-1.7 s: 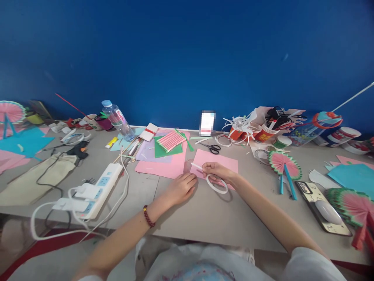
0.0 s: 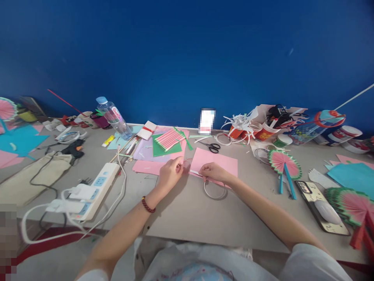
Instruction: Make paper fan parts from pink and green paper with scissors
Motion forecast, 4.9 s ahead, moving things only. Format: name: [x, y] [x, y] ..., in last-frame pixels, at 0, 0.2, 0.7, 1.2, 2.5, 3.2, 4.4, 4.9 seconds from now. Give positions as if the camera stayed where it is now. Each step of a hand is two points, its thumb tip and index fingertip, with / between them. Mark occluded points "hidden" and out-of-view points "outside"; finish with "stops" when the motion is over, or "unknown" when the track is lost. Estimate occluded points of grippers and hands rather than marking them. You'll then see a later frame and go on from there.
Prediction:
left hand: [181, 167]/[184, 161] [182, 171]/[184, 173] [185, 175]/[186, 177] [185, 175]/[186, 178] [185, 174]/[185, 176] [185, 175]/[185, 178] [185, 175]/[187, 175] [185, 175]/[188, 174]

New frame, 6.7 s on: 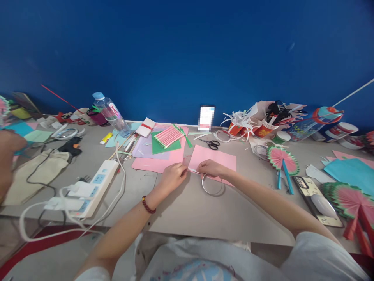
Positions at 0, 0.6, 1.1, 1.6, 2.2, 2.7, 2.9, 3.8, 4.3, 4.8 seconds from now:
left hand: [185, 171]/[186, 172] [185, 173]/[188, 173] [185, 174]/[187, 173] [185, 174]/[188, 173] [185, 174]/[187, 173] [185, 174]/[187, 173] [185, 174]/[187, 173] [185, 174]/[187, 172] [184, 171]/[186, 172] [195, 181]/[198, 173]
right hand: [198, 171]/[199, 174] [197, 171]/[199, 173] [199, 175]/[199, 174] [203, 175]/[204, 176] stops

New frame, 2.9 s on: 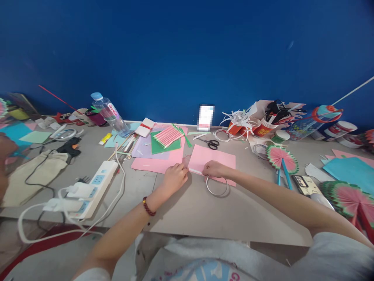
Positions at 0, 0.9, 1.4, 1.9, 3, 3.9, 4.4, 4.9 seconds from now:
white double-sided tape roll: [217, 184] [216, 184] [216, 184] [217, 184] [226, 183] [225, 180] stops
left hand: [184, 174]/[187, 172] [184, 174]/[187, 172] [184, 171]/[186, 172] [195, 181]/[197, 173] [195, 184]/[199, 172] stops
right hand: [205, 175]/[207, 176] [205, 175]/[207, 176] [205, 175]/[206, 176] [204, 174]/[206, 175] [211, 179]/[214, 179] [213, 177]/[215, 176] stops

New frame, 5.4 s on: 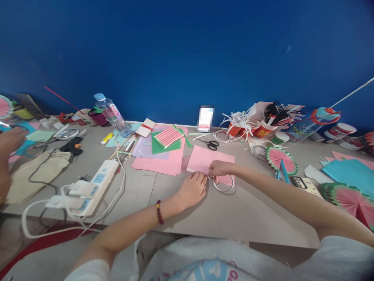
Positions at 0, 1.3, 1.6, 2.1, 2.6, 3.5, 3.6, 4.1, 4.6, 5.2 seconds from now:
white double-sided tape roll: [223, 181] [223, 187] [223, 188] [237, 188] [234, 183] [245, 183] stops
right hand: [211, 177]/[214, 178] [217, 189]/[214, 178] [218, 194]/[220, 195] [231, 190]/[225, 185] [225, 178]/[224, 183] [225, 178]/[231, 183] stops

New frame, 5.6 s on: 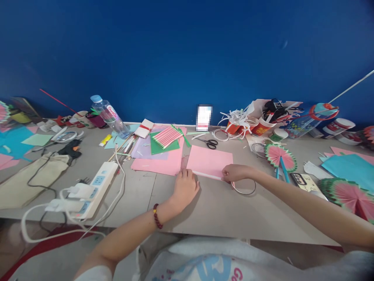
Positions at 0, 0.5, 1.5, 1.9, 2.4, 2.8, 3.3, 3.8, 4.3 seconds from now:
white double-sided tape roll: [244, 185] [243, 185] [248, 187] [247, 189] [248, 189] [249, 189] [250, 189] [250, 190] [253, 188]
left hand: [196, 181]/[192, 177] [218, 189]/[216, 183] [221, 196]/[218, 178] [221, 196]/[220, 179] [222, 198]/[221, 178] [223, 197]/[223, 179] [222, 197]/[223, 179] [229, 198]/[227, 183] [229, 198]/[229, 183]
right hand: [226, 180]/[229, 183] [225, 180]/[229, 183] [226, 179]/[235, 185] [230, 181]/[235, 184] [231, 181]/[238, 185] [233, 181]/[239, 185] [234, 182]/[239, 186] [233, 182]/[241, 187] [237, 180]/[246, 186]

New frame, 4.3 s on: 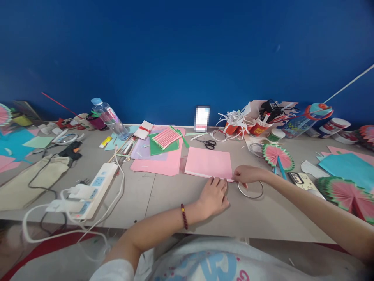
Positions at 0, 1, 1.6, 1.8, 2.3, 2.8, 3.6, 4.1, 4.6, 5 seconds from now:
pink paper sheet: [209, 163] [209, 163] [209, 163] [209, 164] [195, 163] [193, 155] [200, 153] [201, 152] [204, 148] [193, 157]
white double-sided tape roll: [251, 187] [253, 188] [254, 190] [254, 190] [229, 181] hidden hidden hidden hidden hidden
left hand: [227, 197]/[227, 183] [227, 198]/[227, 182] [189, 186]/[192, 178] [195, 183]/[197, 176] [218, 179]/[221, 178] [208, 174]/[210, 172] [211, 172]/[208, 179] [205, 164]/[204, 170] [193, 155]/[194, 159] [204, 168]/[205, 163]
right hand: [235, 180]/[244, 186] [240, 183]/[243, 185] [239, 184]/[242, 185] [236, 184]/[240, 186] [226, 177]/[226, 181] [219, 172]/[218, 167] [221, 168]/[223, 157] [220, 170]/[223, 155] [221, 170]/[226, 153] [219, 174]/[223, 153]

